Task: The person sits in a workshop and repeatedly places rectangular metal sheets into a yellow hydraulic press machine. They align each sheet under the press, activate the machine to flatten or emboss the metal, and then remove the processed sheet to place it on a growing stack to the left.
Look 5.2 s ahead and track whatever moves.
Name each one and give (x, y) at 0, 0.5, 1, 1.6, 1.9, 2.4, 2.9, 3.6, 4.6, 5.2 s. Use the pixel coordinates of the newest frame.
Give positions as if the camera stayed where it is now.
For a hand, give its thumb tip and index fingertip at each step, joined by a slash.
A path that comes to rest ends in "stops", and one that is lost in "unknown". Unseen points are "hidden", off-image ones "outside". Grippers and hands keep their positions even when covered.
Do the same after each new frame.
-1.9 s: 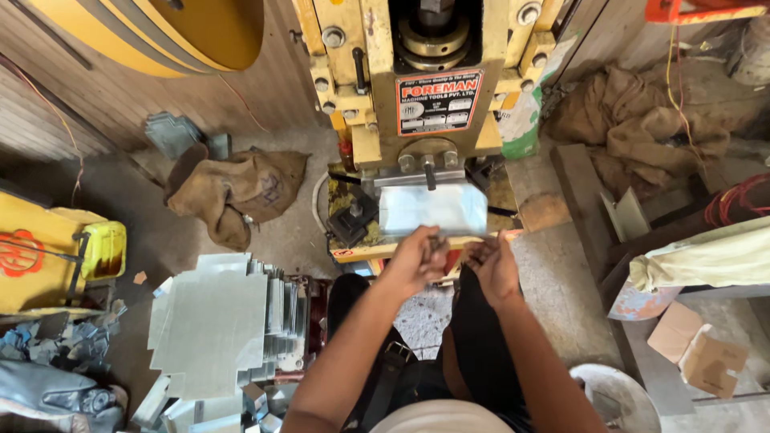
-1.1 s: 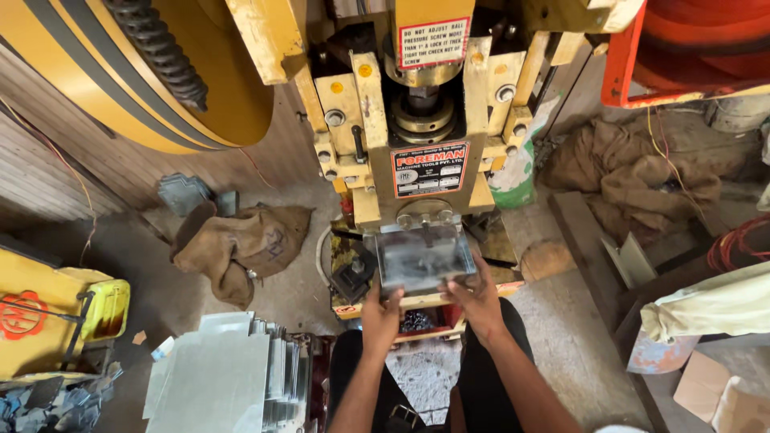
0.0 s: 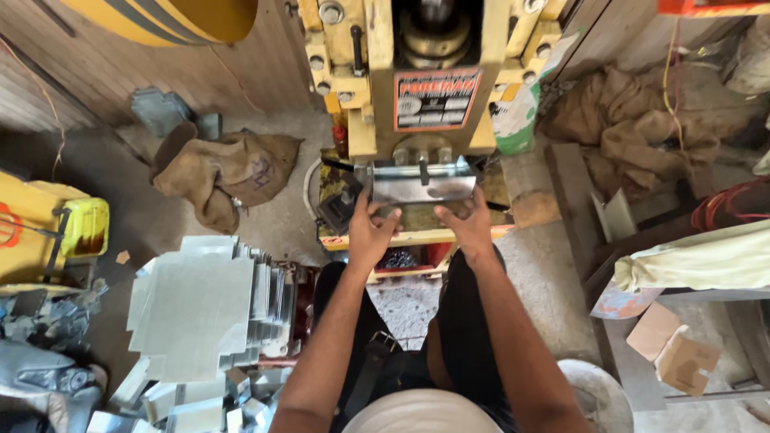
notched galvanized metal sheet: (422, 188) (412, 243) hidden hidden hidden hidden hidden hidden hidden hidden
notched galvanized metal sheet: (192, 308) (192, 308) (192, 308) (180, 305) (191, 308) (183, 290) (168, 303) (148, 296) (418, 232) (416, 216)
left hand: (399, 215)/(369, 183) (380, 304)/(375, 285) (315, 289)/(294, 274) (246, 302)/(237, 291) (235, 318)/(225, 301) (202, 303)/(200, 300) (199, 287)/(152, 273) (133, 280)/(115, 298) (380, 256)/(382, 267) (372, 240)/(377, 239)
right hand: (438, 209)/(459, 181) (454, 240)/(459, 231) (327, 312)/(308, 316) (376, 289)/(363, 288) (370, 307)/(358, 306) (355, 318)/(345, 320) (360, 307)/(349, 309) (367, 301)/(358, 301) (468, 247)/(463, 238) (469, 230)/(468, 209)

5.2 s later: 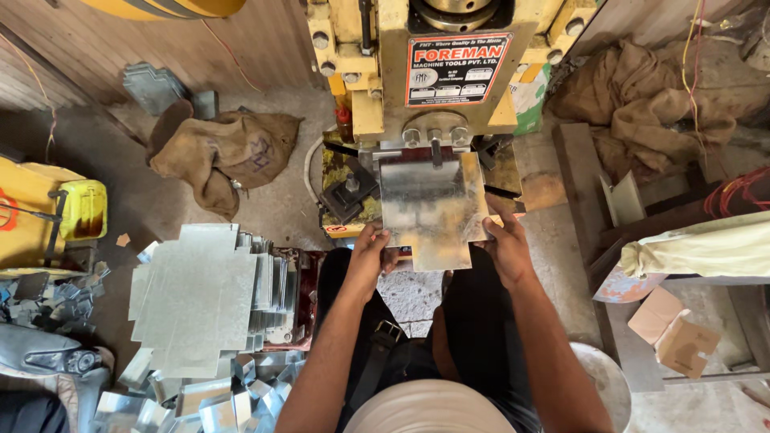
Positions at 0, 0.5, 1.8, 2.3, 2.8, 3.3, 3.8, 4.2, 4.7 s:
notched galvanized metal sheet: (433, 207) (448, 186) (431, 204) (432, 195) (456, 192) (430, 201) (428, 197) (427, 189) (448, 203)
left hand: (387, 231)/(391, 230) (364, 219)/(392, 223) (393, 249)/(400, 244) (354, 235)/(379, 229) (405, 229)/(423, 228) (399, 239)/(390, 225) (394, 251)/(398, 237) (422, 257)/(425, 269) (441, 225)/(444, 247)
right hand: (486, 221)/(485, 199) (528, 193)/(496, 192) (484, 235)/(485, 213) (507, 207)/(491, 197) (492, 204)/(488, 191) (440, 245)/(431, 238) (439, 233)/(434, 238) (441, 235)/(439, 233) (507, 219)/(477, 221)

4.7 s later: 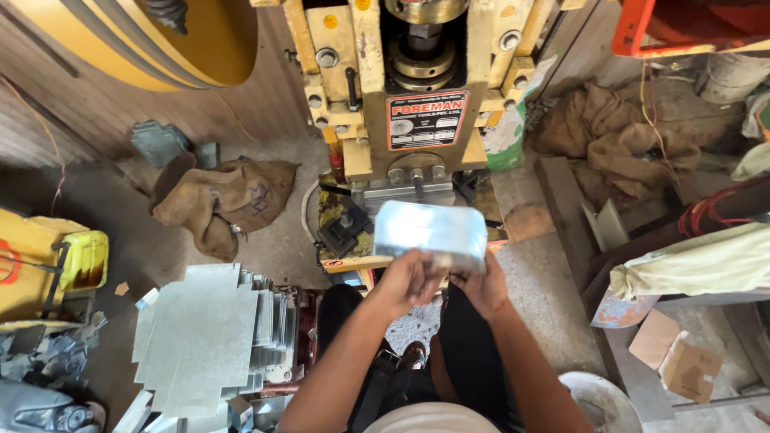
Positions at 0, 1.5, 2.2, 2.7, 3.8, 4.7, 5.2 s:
notched galvanized metal sheet: (430, 235) (417, 208) (407, 263) hidden hidden hidden hidden
notched galvanized metal sheet: (196, 338) (196, 338) (196, 338) (196, 338) (371, 303) (415, 246) (419, 225)
left hand: (424, 256)/(428, 277) (386, 238)/(357, 220) (388, 334)/(386, 317) (303, 338)/(289, 322) (313, 321)/(312, 309) (370, 273)/(378, 265) (350, 266)/(378, 264)
right hand: (485, 247)/(458, 250) (441, 228)/(461, 205) (452, 267)/(459, 253) (313, 383)/(301, 373) (429, 336)/(407, 323) (469, 257)/(465, 237) (495, 238)/(478, 231)

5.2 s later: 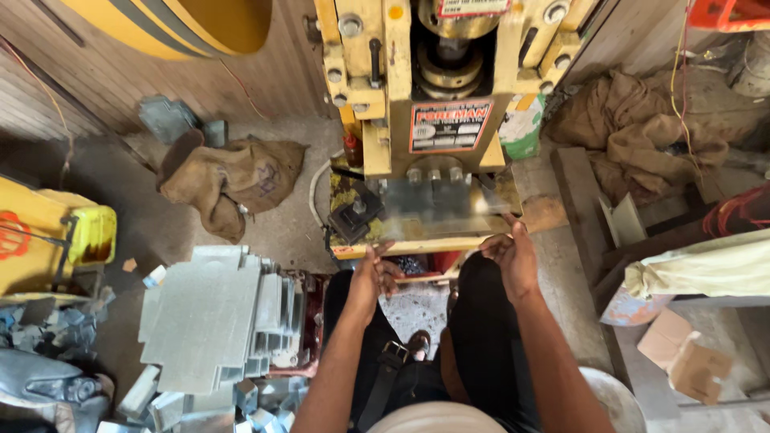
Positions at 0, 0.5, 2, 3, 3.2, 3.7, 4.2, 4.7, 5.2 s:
notched galvanized metal sheet: (439, 207) (447, 221) (432, 228) (431, 211) (447, 208) (424, 213) (428, 203) (439, 233) (444, 212)
left hand: (368, 246)/(394, 245) (402, 259)/(428, 253) (391, 263)/(394, 261) (365, 240)/(401, 246) (384, 242)/(411, 238) (398, 242)/(396, 230) (423, 265)/(427, 266) (427, 254)/(438, 272) (377, 242)/(389, 226)
right hand: (518, 223)/(499, 215) (510, 225)/(508, 216) (477, 254)/(492, 223) (486, 193)/(462, 203) (494, 216)/(486, 207) (441, 245)/(432, 252) (452, 242)/(440, 245) (506, 219)/(463, 223) (469, 225)/(490, 210)

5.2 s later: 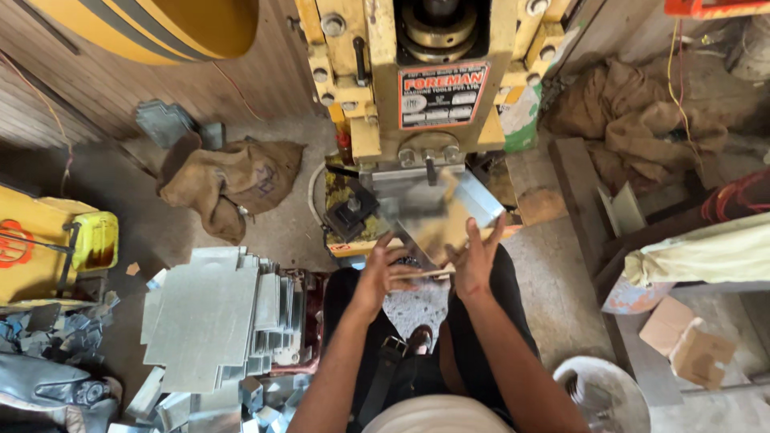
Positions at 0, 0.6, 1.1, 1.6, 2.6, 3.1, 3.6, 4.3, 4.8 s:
notched galvanized metal sheet: (443, 216) (424, 203) (428, 204) (434, 221) hidden hidden hidden hidden hidden
notched galvanized metal sheet: (202, 320) (202, 320) (202, 320) (202, 320) (168, 348) (146, 337) (371, 274) (431, 237) (431, 232)
left hand: (376, 245)/(388, 230) (394, 231)/(377, 207) (397, 229)/(373, 213) (413, 263)/(380, 226) (212, 309)/(179, 300) (132, 302)/(82, 314) (337, 250)/(331, 257) (397, 281)/(398, 270) (386, 267)/(390, 261)
right hand: (467, 228)/(489, 215) (453, 226)/(472, 204) (454, 225)/(476, 204) (477, 231)/(480, 218) (359, 297)/(350, 294) (420, 306)/(411, 304) (444, 343)/(433, 302) (481, 254)/(479, 244) (479, 264)/(485, 241)

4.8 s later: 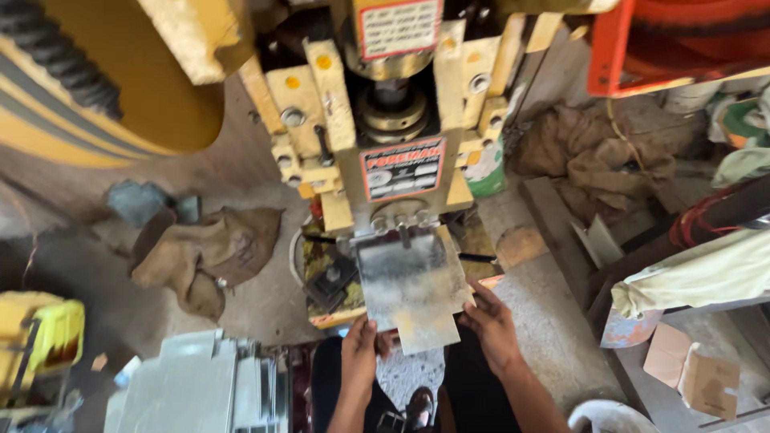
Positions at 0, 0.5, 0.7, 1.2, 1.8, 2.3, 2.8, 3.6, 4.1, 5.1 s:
notched galvanized metal sheet: (413, 286) (413, 286) (412, 263) (409, 287) (412, 277) (410, 278) (407, 263) (405, 270) (406, 255) (402, 257)
left hand: (373, 320)/(376, 312) (352, 312)/(379, 309) (346, 314)/(375, 301) (381, 325)/(409, 304) (379, 319)/(381, 311) (366, 315)/(379, 310) (356, 301)/(394, 303) (384, 329)/(394, 318) (411, 261)/(424, 276) (378, 289)/(358, 265)
right hand: (466, 304)/(468, 279) (492, 278)/(459, 277) (490, 258)/(458, 265) (448, 364)/(418, 364) (463, 302)/(469, 271) (477, 275)/(457, 268) (456, 249)/(447, 249) (426, 299)/(421, 303) (449, 290)/(435, 297) (431, 276)/(444, 235)

